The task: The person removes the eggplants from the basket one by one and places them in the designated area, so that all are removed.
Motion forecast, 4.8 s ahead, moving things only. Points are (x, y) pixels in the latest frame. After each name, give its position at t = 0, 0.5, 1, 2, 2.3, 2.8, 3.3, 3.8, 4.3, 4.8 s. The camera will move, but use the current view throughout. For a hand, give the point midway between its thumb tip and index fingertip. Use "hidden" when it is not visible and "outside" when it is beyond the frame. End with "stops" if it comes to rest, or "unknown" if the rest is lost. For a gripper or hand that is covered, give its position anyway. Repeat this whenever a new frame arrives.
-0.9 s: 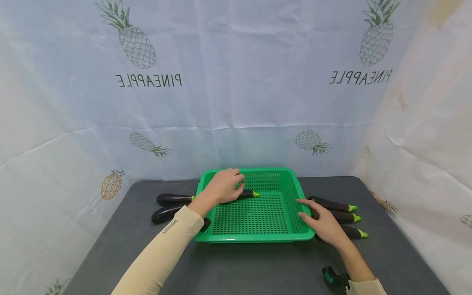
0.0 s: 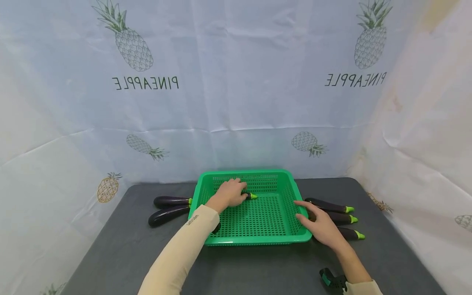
dark purple eggplant with green stem: (246, 195) (245, 195) (246, 200) (247, 192) (245, 190) (235, 190) (218, 192) (201, 193) (187, 195) (171, 201)
left hand: (247, 194) (245, 199) (246, 203) (249, 196) (246, 195) (237, 194) (222, 195) (206, 196) (193, 198) (177, 202)

